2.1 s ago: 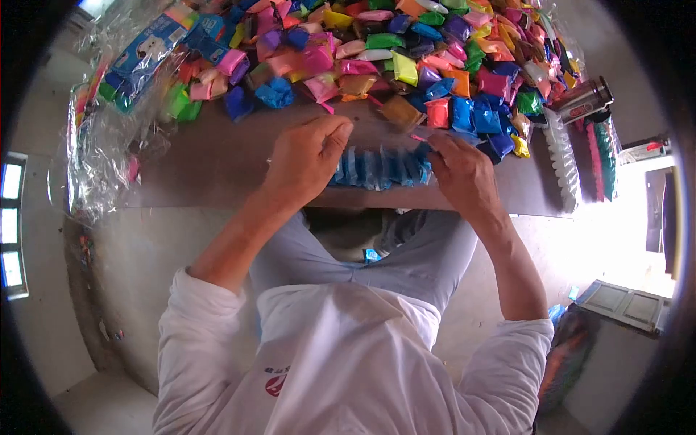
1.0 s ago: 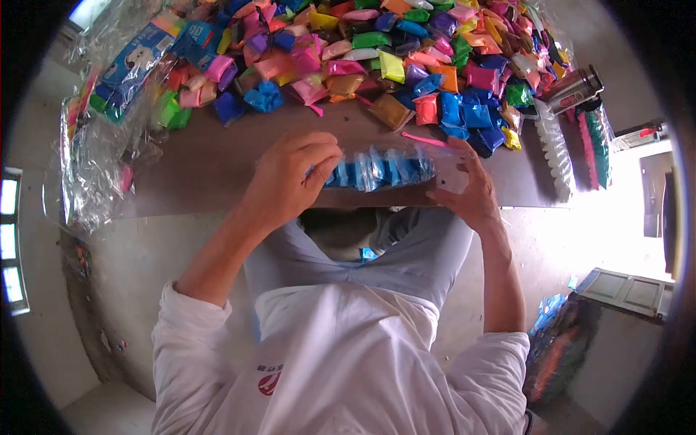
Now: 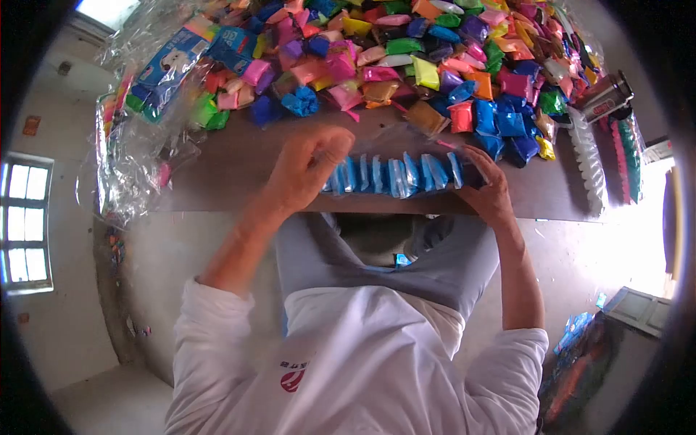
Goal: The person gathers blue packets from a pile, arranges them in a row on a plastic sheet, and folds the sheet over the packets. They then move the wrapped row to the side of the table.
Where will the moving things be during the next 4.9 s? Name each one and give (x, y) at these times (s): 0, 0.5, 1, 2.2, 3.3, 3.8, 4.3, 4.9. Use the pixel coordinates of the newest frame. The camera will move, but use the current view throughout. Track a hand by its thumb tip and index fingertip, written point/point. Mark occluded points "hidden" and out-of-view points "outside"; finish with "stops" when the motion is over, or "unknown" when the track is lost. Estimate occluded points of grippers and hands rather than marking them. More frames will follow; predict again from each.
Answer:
row of blue packets in clear plastic wrap: (388, 175) (385, 175) (382, 177) (381, 177) (383, 176) (374, 181) (375, 169) (380, 168)
left hand: (346, 143)/(348, 140) (321, 163)/(320, 158) (302, 159)/(305, 161) (300, 193)/(306, 210) (316, 191)/(312, 192) (304, 186)/(301, 192) (307, 165)/(303, 172) (310, 168)/(305, 173)
right hand: (458, 186)/(458, 150) (476, 167)/(476, 136) (490, 156)/(474, 153) (474, 182)/(472, 161) (470, 183)/(474, 178) (469, 178)/(472, 174) (458, 150)/(463, 147) (459, 151)/(459, 128)

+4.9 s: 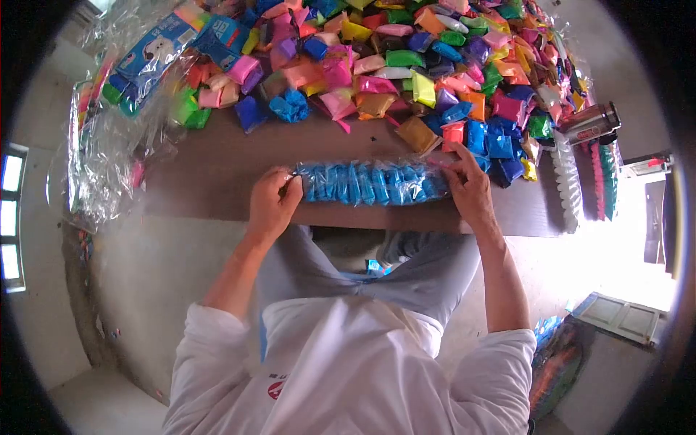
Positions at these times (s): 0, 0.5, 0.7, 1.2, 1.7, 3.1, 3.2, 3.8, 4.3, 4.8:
row of blue packets in clear plastic wrap: (371, 184) (368, 186) (370, 185) (370, 186) (367, 188) (362, 187) (362, 184) (367, 188) (357, 153) (365, 175)
left hand: (298, 180)/(292, 184) (299, 182)/(292, 187) (297, 184)/(290, 189) (297, 182)/(291, 188) (296, 184)/(291, 188) (279, 176)/(282, 184) (277, 175)/(280, 180) (289, 175)/(289, 177) (217, 154)/(220, 154) (289, 191)/(286, 189)
right hand: (449, 170)/(451, 148) (375, 210)/(376, 171) (375, 212)/(382, 168) (394, 211)/(416, 171) (345, 227)/(362, 173) (382, 209)/(411, 161) (429, 187)/(448, 156) (434, 189)/(441, 177) (482, 179)/(500, 150) (445, 199)/(446, 159)

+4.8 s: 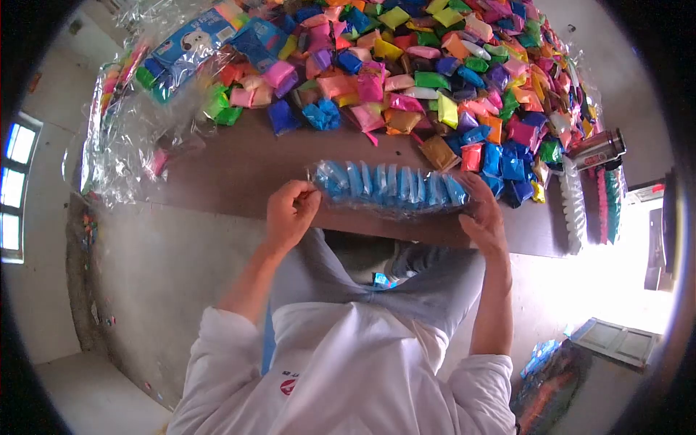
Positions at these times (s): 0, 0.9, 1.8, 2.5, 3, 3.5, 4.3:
row of blue packets in clear plastic wrap: (391, 186) (390, 187) (374, 180) (381, 184) (384, 178) (393, 177) (400, 176)
left hand: (317, 194)/(313, 192) (319, 194)/(313, 173) (297, 188)/(299, 173) (304, 175)/(300, 163) (319, 169)/(315, 156) (325, 167)/(316, 147) (417, 188)/(411, 153)
right hand: (462, 214)/(465, 176) (455, 220)/(458, 172) (454, 205)/(449, 190) (461, 200)/(475, 166) (437, 207)/(453, 180) (435, 195)/(456, 177) (446, 204)/(464, 184)

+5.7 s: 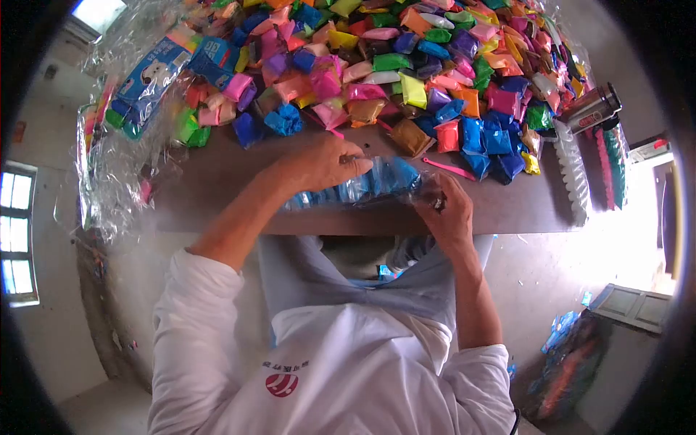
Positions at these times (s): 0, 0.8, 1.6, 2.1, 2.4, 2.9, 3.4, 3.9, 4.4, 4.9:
row of blue packets in clear plastic wrap: (351, 185) (347, 176) (339, 175) (341, 174) (340, 175) (341, 175) (341, 176) (342, 178) (340, 179) (347, 177)
left hand: (365, 170)/(356, 160) (349, 181)/(340, 143) (284, 209)/(271, 172) (286, 204)/(272, 178) (288, 204)/(274, 185) stops
right hand: (418, 203)/(431, 173) (427, 203)/(444, 149) (420, 180)/(425, 160) (412, 181)/(421, 161) (411, 189)/(421, 154) (404, 194)/(411, 140) (406, 191)/(407, 157) (451, 207)/(457, 146) (406, 183)/(409, 156) (414, 174)/(433, 108)

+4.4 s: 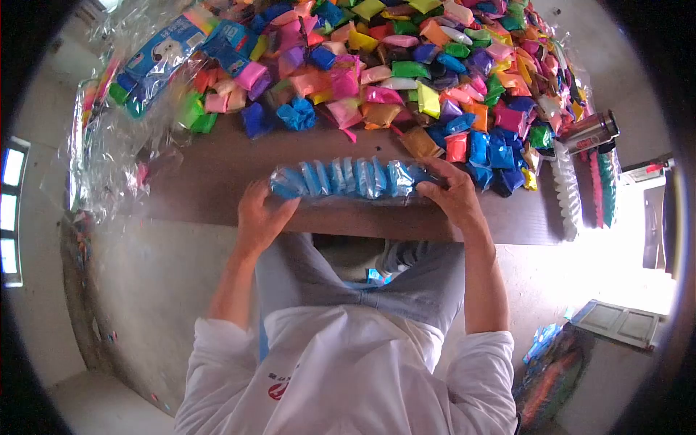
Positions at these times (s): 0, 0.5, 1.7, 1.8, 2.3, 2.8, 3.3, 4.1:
row of blue packets in clear plastic wrap: (350, 179) (355, 178) (356, 182) (356, 178) (482, 168) (622, 208) (582, 202) (582, 198)
left hand: (294, 201)/(286, 183) (292, 199)/(280, 183) (292, 202)/(285, 185) (286, 201)/(281, 184) (268, 187)/(270, 177) (273, 180)/(271, 180) stops
right hand: (416, 189)/(420, 163) (440, 179)/(460, 120) (333, 212)/(326, 155) (334, 202)/(321, 159) (492, 206)/(515, 158) (625, 204)/(621, 196) (614, 197)/(608, 196) (586, 223)/(595, 217)

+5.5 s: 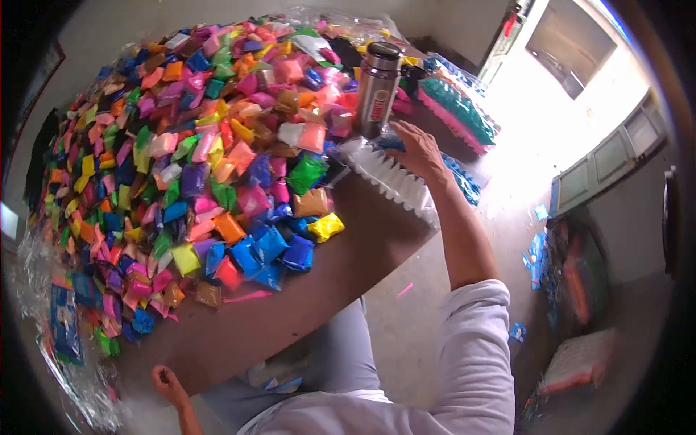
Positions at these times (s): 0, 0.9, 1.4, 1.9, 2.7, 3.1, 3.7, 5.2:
right hand: (392, 149)/(394, 125) (496, 182)/(504, 170) (475, 187)/(478, 180) (448, 191)/(464, 160) (449, 172)/(448, 155) (445, 169)/(447, 147) (445, 158)/(439, 158) (402, 153)/(413, 122)

